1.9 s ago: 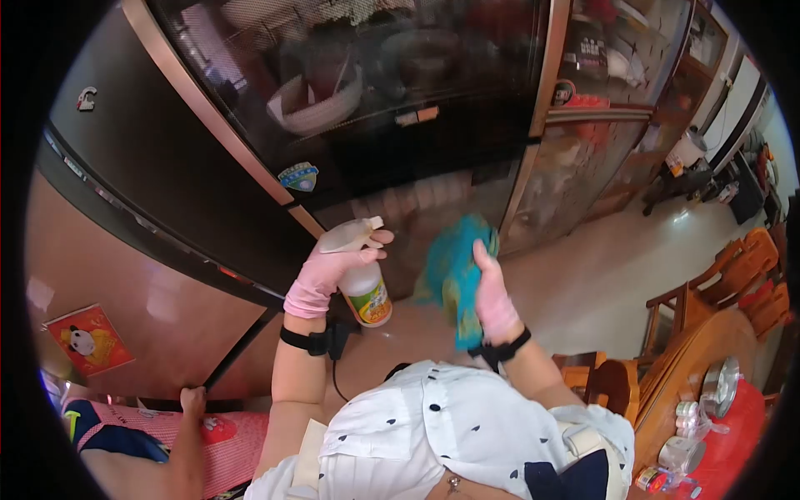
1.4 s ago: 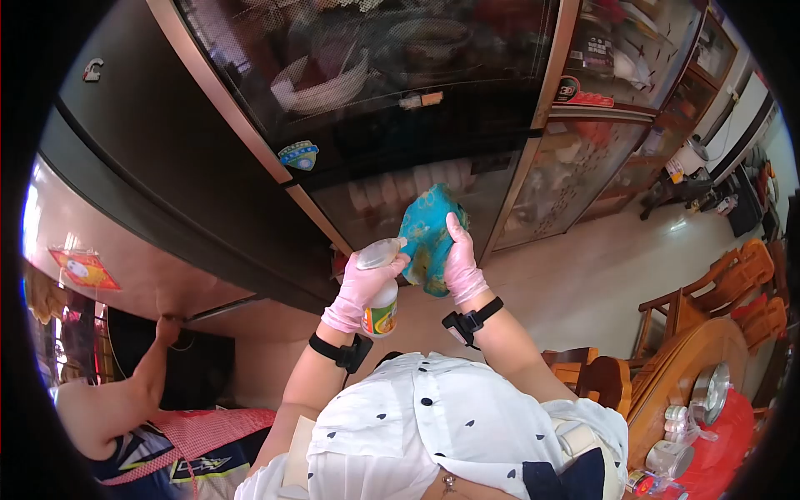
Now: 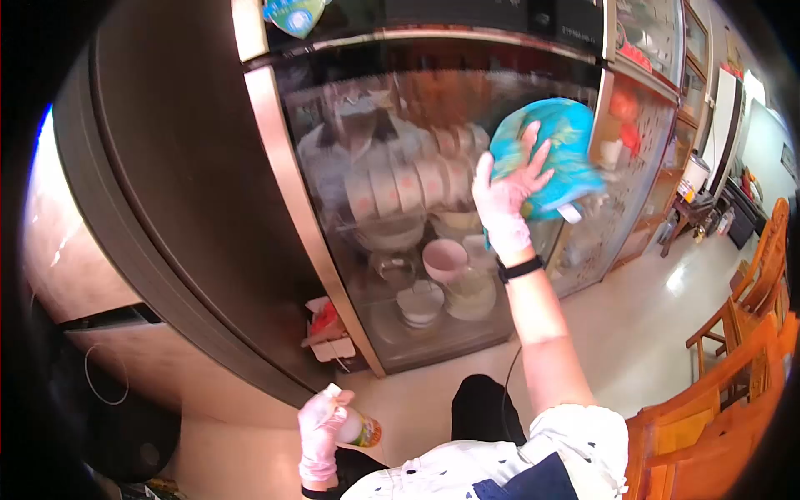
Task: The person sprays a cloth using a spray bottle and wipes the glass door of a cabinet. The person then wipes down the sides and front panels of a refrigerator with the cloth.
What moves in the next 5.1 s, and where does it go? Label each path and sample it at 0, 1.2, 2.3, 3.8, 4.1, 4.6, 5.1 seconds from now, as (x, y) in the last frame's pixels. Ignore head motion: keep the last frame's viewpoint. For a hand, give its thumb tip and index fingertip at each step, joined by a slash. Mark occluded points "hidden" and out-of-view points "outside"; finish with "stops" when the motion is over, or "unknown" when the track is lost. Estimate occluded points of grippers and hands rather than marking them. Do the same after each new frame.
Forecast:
teal and yellow cloth: (548, 156) (356, 157) (518, 247) (410, 314) (523, 228) (440, 344) (468, 198)
white spray bottle: (350, 424) (374, 427) (383, 435) (404, 422) (388, 442) (380, 439) (389, 413)
left hand: (346, 406)/(343, 392) (374, 407)/(368, 390) (382, 418)/(371, 396) (401, 407)/(391, 390) (388, 424)/(381, 410) (376, 426)/(369, 412) (386, 401)/(380, 390)
right hand: (467, 166)/(503, 129) (320, 194)/(300, 158) (499, 259)/(499, 239) (414, 311)/(394, 305) (497, 239)/(508, 207) (438, 345)/(432, 338) (436, 228)/(438, 202)

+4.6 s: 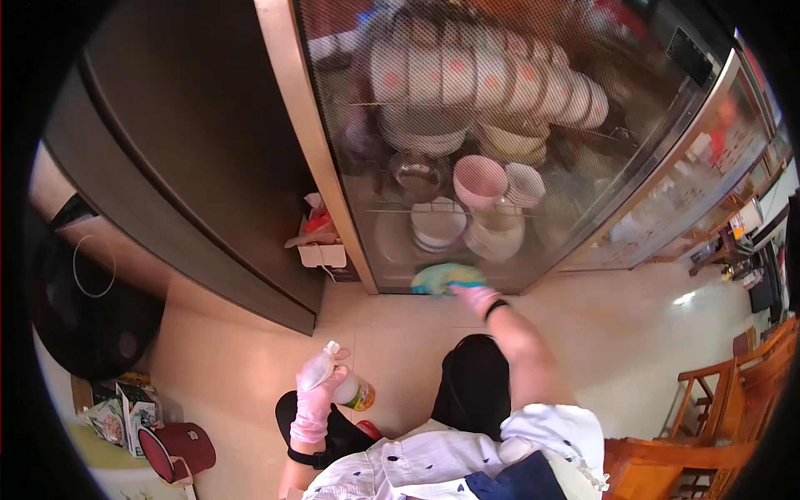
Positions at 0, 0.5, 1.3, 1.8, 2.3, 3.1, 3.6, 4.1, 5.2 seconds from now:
teal and yellow cloth: (446, 279) (544, 109) (650, 176) (437, 300) (413, 293) (428, 297) (378, 272) (387, 238) (511, 286)
white spray bottle: (344, 384) (362, 355) (392, 340) (405, 339) (380, 358) (359, 370) (347, 384) (337, 380) (357, 389)
left hand: (344, 366)/(340, 347) (362, 340)/(359, 323) (391, 325)/(383, 308) (400, 325)/(396, 312) (376, 343)/(371, 328) (356, 362)/(352, 347) (348, 377)/(342, 363) (339, 371)/(333, 361) (356, 381)/(352, 369)
right hand: (443, 279)/(439, 269) (487, 136)/(502, 98) (603, 202)/(613, 193) (443, 279)/(438, 277) (442, 280)/(421, 272) (426, 300)/(424, 293) (378, 278)/(376, 267) (368, 262)/(359, 249) (490, 285)/(497, 277)

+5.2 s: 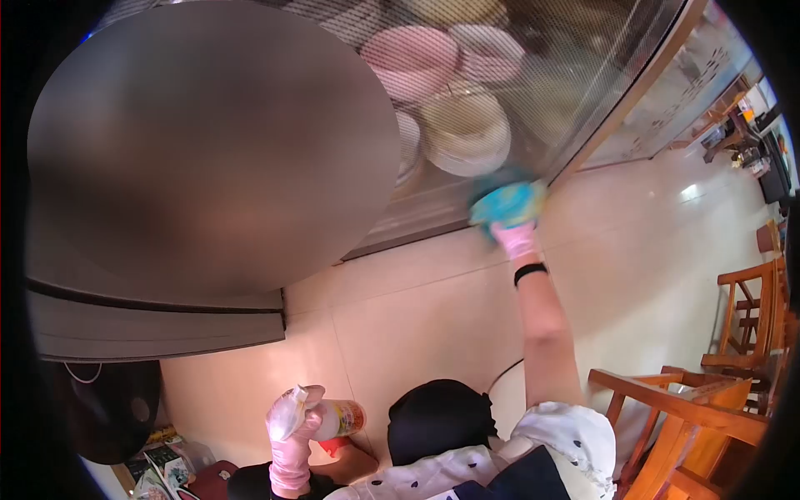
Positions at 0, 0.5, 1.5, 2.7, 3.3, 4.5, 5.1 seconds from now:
teal and yellow cloth: (509, 206) (391, 214) (430, 245) (316, 256) (316, 240) hidden (107, 61)
white spray bottle: (326, 417) (350, 403) (362, 380) (258, 416) (243, 419) (285, 365) (278, 364)
left hand: (320, 409)/(312, 391) (346, 393)/(335, 370) (358, 376)/(342, 355) (286, 415)/(276, 388) (257, 423)/(249, 405) (290, 380)/(286, 348) (285, 379)/(278, 346)
right hand: (481, 211)/(488, 198) (387, 211)/(386, 180) (420, 221)/(435, 218) (326, 260)/(319, 244) (319, 254)/(323, 243) unknown

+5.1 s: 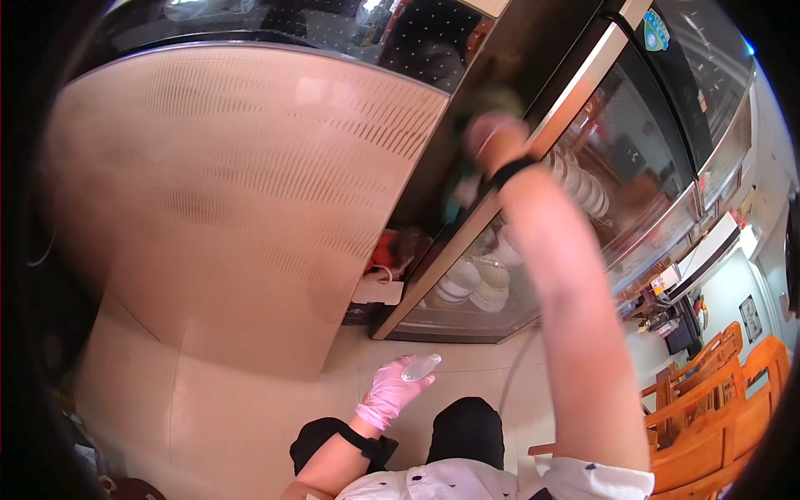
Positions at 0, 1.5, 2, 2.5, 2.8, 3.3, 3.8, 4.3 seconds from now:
teal and yellow cloth: (481, 144) (498, 191) (397, 330) (484, 332) (575, 333) (751, 214) (771, 193) (765, 118)
white spray bottle: (419, 369) (414, 373) (405, 388) (486, 365) (665, 289) hidden (781, 199) (777, 192)
left hand: (432, 375)/(418, 358) (429, 381)/(411, 365) (421, 392)/(411, 380) (495, 358)/(484, 343) (674, 293)/(655, 291) unknown
right hand: (472, 135)/(475, 137) (478, 204)/(486, 169) (408, 318)/(397, 316) (497, 325)/(478, 315) (586, 322)/(559, 313) (748, 191)/(735, 181) (779, 213)/(748, 194) unknown

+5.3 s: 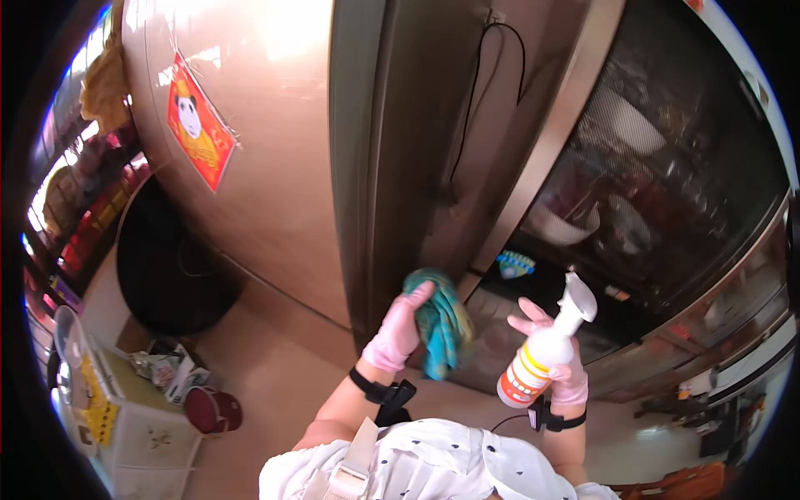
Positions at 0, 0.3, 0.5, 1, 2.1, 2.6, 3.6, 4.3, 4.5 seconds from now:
teal and yellow cloth: (439, 319) (451, 191) (479, 197) (504, 117) (524, 85) (552, 17) (539, 85) (532, 27) (524, 48)
white spray bottle: (540, 354) (601, 325) (613, 322) (638, 334) (660, 344) (668, 348) (651, 351) (691, 332) (675, 329)
left hand: (429, 284)/(446, 283) (452, 202)/(461, 198) (481, 192)/(489, 201) (515, 121)/(528, 129) (531, 121)/(541, 97) (561, 16)/(572, 17) (556, 81)/(574, 59) (549, 14)/(554, 22) (541, 46)/(548, 51)
right hand: (551, 370)/(532, 320) (608, 336)/(599, 289) (621, 331)/(610, 299) (647, 334)/(641, 298) (646, 329)/(651, 305) (647, 328)/(652, 310) (647, 326)/(650, 309) (653, 305)/(651, 297) (652, 308)/(651, 300)

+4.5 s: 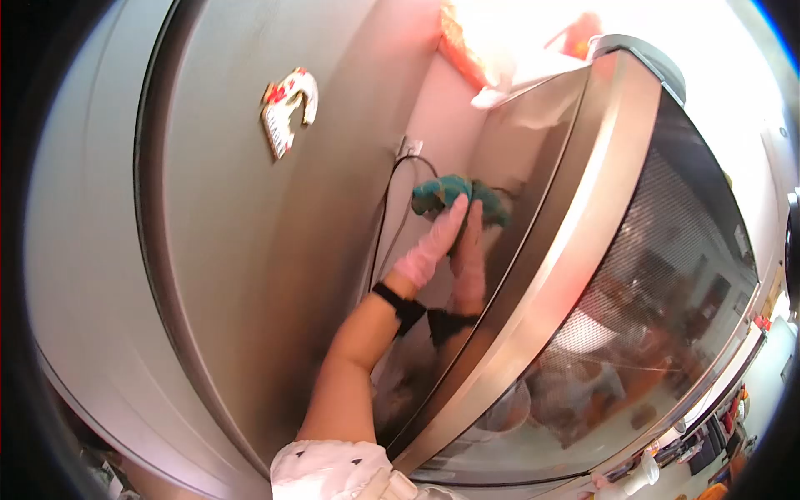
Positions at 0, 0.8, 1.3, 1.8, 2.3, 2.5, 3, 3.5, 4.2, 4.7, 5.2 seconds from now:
teal and yellow cloth: (441, 196) (413, 255) (393, 360) (355, 446) (361, 426) (352, 444) (369, 381) (365, 396) (378, 377) (351, 460) (359, 455)
white spray bottle: (628, 485) (611, 487) outside outside outside outside outside outside outside outside outside
left hand: (464, 195)/(471, 195) (420, 270)/(427, 273) (400, 337)/(414, 339) (351, 424)/(368, 423) (366, 436)/(369, 430) (362, 444)/(370, 430) (383, 378)/(395, 376) (379, 401)/(376, 397) (380, 378)/(379, 380) (360, 453)/(361, 454) (365, 432)/(366, 434)
right hand: (600, 481)/(598, 459) (605, 449)/(602, 431) (591, 486)/(584, 462) (599, 487)/(593, 474) outside outside/(596, 491) (595, 499)/(619, 485) outside/(599, 478) (586, 496)/(602, 484) outside/(587, 486) outside/(594, 494)

